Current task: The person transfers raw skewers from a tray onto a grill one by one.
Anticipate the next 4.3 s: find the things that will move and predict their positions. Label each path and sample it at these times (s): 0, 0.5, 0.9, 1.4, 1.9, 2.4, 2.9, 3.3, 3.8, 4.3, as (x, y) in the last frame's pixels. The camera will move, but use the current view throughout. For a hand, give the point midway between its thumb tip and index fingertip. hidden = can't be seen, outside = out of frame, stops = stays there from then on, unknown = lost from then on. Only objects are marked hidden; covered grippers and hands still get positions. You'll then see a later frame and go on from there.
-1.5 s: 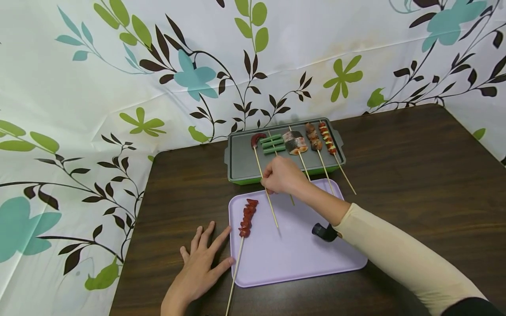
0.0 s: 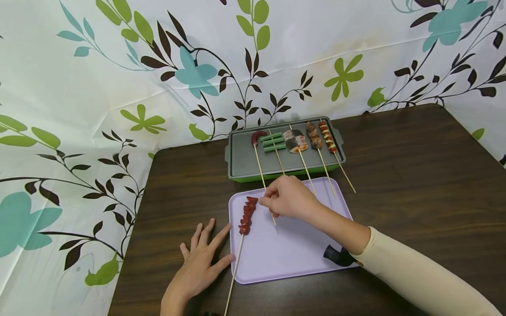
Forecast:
right hand: (260, 208) (249, 252) (246, 266) (238, 265) (238, 263) (249, 264) (257, 267) (260, 273) (262, 268) (261, 274)

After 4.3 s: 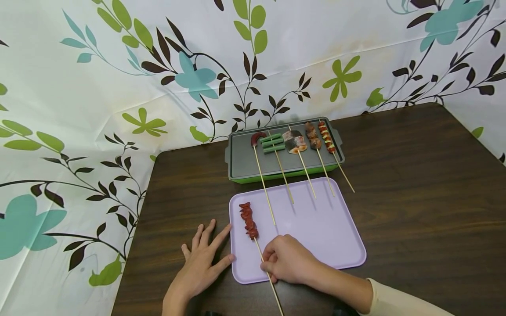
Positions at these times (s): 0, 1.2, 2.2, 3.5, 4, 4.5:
red meat skewer: (249, 222) (243, 173) (244, 153) stops
right hand: (261, 273) (250, 215) (245, 188) (244, 191) (252, 210) (295, 230)

